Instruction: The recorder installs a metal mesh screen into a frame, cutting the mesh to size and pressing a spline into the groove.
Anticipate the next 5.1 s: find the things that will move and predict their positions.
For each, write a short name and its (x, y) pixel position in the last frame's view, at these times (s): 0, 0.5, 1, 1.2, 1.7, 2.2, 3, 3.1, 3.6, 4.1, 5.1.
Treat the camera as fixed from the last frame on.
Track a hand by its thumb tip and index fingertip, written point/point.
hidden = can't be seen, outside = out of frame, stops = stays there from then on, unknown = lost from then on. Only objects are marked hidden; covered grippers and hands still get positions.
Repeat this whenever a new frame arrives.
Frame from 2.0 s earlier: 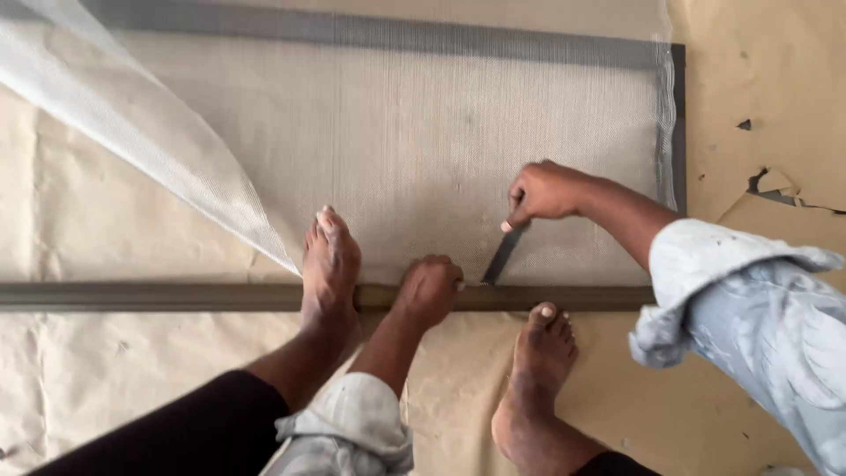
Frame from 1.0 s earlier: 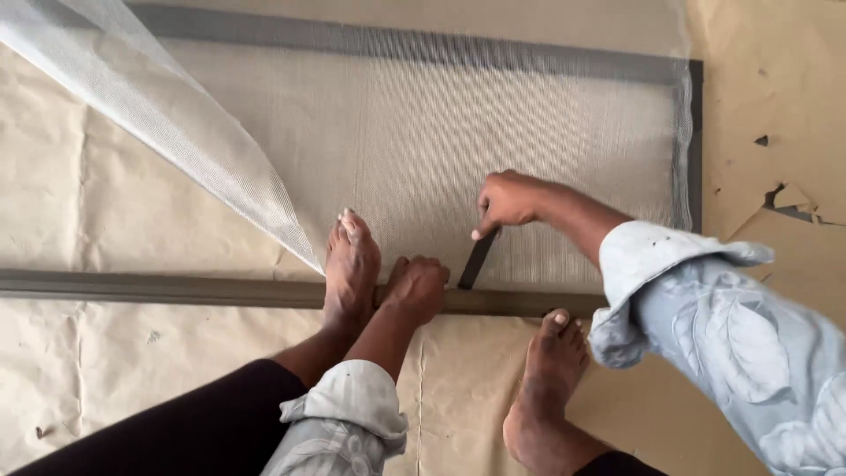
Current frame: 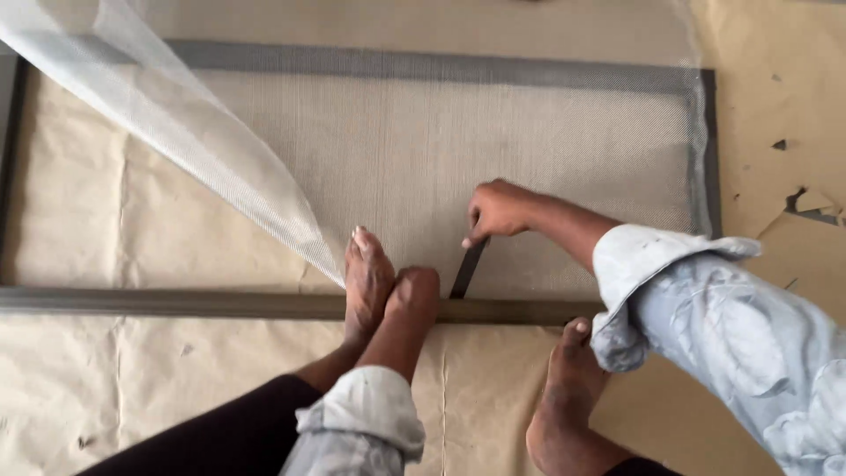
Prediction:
dark L-shaped metal tool: (472, 260) (462, 249) (508, 265) (711, 254) (674, 318) (648, 255) (627, 274) (628, 273) (633, 271) (649, 261) (636, 257)
metal mesh sheet: (436, 172) (453, 166) (450, 160) (442, 140) (469, 138) (455, 149) (470, 163) (469, 163) (466, 153) (483, 151) (490, 153)
left hand: (434, 283)/(430, 283) (434, 277)/(436, 266) (449, 287)/(451, 278) (487, 289)/(480, 275) (605, 295)/(591, 257) (639, 264)/(630, 268) (624, 267)/(618, 272) (623, 269)/(618, 275) (640, 267)/(635, 272) (654, 258)/(628, 253) (637, 241)/(623, 247)
right hand: (469, 245)/(484, 235) (456, 238)/(470, 229) (523, 255)/(555, 248) (697, 255)/(720, 242) (707, 285)/(688, 286) (663, 258)/(672, 261) (664, 272)/(670, 269) (663, 272)/(669, 267) (670, 270)/(675, 261) (670, 276)/(680, 265) (663, 274)/(668, 267)

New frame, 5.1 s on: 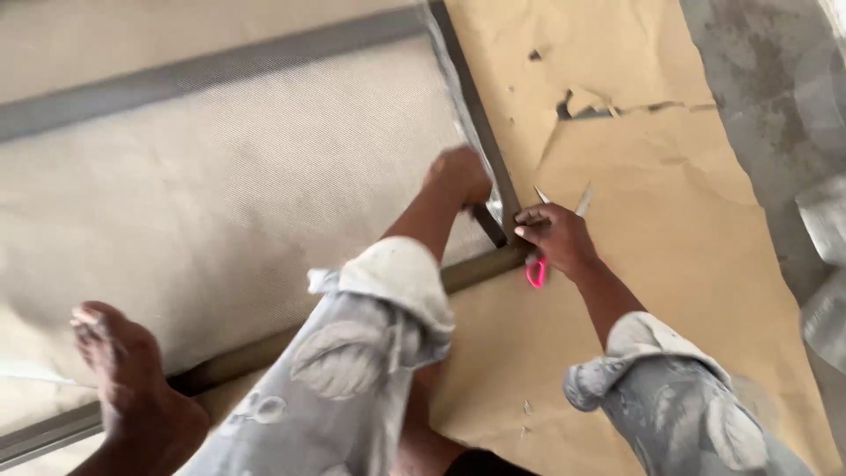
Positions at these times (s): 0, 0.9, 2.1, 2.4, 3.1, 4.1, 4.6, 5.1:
dark L-shaped metal tool: (486, 222) (477, 246) (459, 234) (479, 267) (433, 427) (241, 317) (245, 311) (219, 321)
metal mesh sheet: (231, 198) (214, 209) (117, 200) (117, 200) (117, 200) (70, 258) (83, 234) (103, 227)
left hand: (480, 204)/(470, 216) (466, 245)/(466, 258) (454, 230)/(455, 242) (408, 214)/(395, 179) (228, 239)/(255, 212) (209, 396)/(226, 382) (217, 382)/(227, 375) (229, 364)/(227, 358)
right hand: (520, 229)/(524, 217) (504, 209)/(513, 201) (579, 258)/(589, 237) (504, 313)/(495, 262) (435, 453)/(440, 409) (220, 307)/(252, 286) (224, 305)/(250, 279) (199, 307)/(227, 284)

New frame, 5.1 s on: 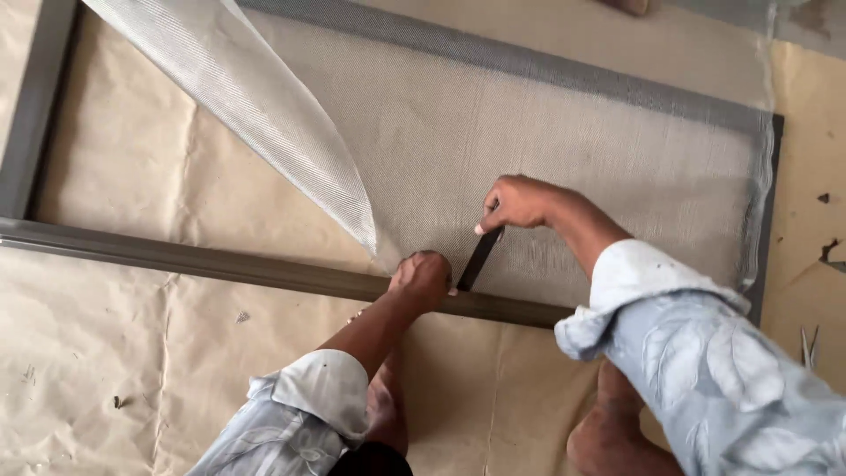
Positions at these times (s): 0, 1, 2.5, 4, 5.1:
dark L-shaped metal tool: (481, 253) (455, 241) (433, 241) (412, 225) (395, 214)
metal mesh sheet: (456, 152) (469, 143) (434, 142) (431, 140) (455, 133)
left hand: (454, 287)/(446, 283) (430, 280)/(429, 268) (380, 276)/(377, 273) (351, 270)/(348, 267) (312, 259)/(311, 263)
right hand: (480, 236)/(498, 230) (447, 231)/(464, 229) (426, 222)/(444, 216) (405, 207)/(423, 206) (385, 197)/(400, 197)

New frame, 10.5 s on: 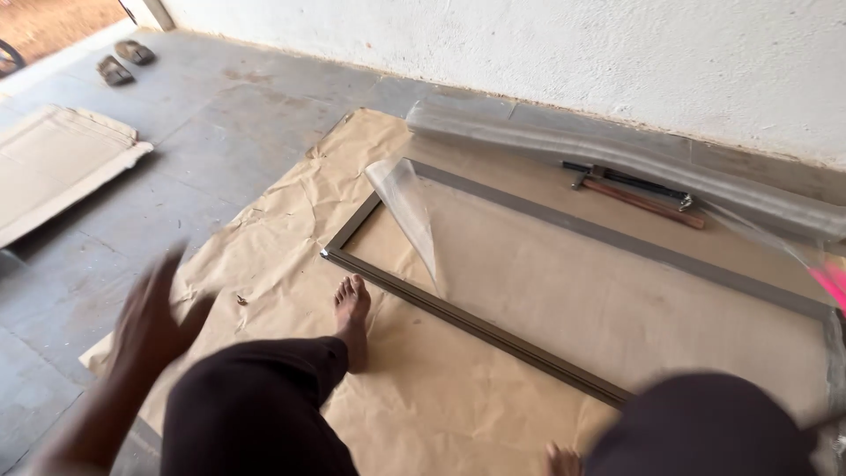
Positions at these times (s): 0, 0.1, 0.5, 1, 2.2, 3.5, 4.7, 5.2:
dark L-shaped metal tool: hidden hidden (422, 234) (451, 255) (444, 284) (425, 279) (406, 273) (394, 267)
pink-handled scissors: hidden hidden (324, 233) (259, 272) stops
metal mesh sheet: (595, 264) (595, 264) (595, 264) (461, 212) (474, 224) (466, 217) (448, 209) (443, 207)
left hand: (291, 250)/(270, 211) (294, 223)/(267, 157) (348, 240)/(354, 229) (426, 281)/(420, 282) (403, 314)/(409, 316) (396, 308)/(399, 307) (367, 300)/(368, 300) (360, 298)/(358, 295)

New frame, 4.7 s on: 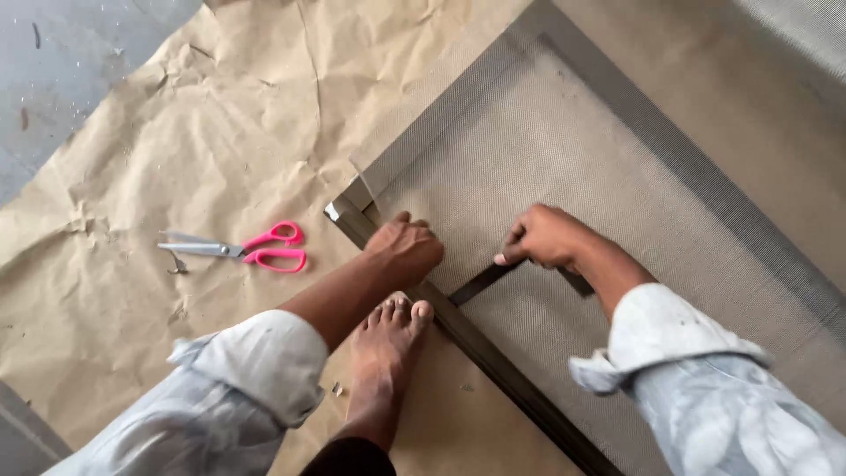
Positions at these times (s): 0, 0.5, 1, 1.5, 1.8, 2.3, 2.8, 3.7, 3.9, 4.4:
dark L-shaped metal tool: (492, 275) (477, 262) (456, 236) (447, 202) (435, 218) (474, 211) (293, 310) stops
pink-handled scissors: (243, 251) (243, 251) (243, 251) (243, 251) (243, 251) (243, 251) (216, 214) (258, 239) (268, 270) (276, 307)
metal mesh sheet: (634, 225) (625, 214) (623, 200) (619, 179) (627, 187) (593, 207) stops
left hand: (417, 271)/(418, 270) (407, 260)/(405, 253) (392, 236)/(392, 236) (392, 216)/(392, 219) (385, 216)/(385, 214) (294, 218)/(295, 194) (201, 252)/(224, 228) (248, 230)/(253, 235) (260, 243)/(264, 249) (317, 298)/(342, 263)
right hand: (499, 261)/(509, 258) (485, 251)/(493, 247) (466, 223)/(476, 217) (451, 188)/(460, 185) (445, 203)/(456, 195) (483, 211)/(482, 210) (313, 269)/(321, 232) (336, 292)/(341, 255) (308, 320)/(299, 298) (253, 344)/(249, 332)

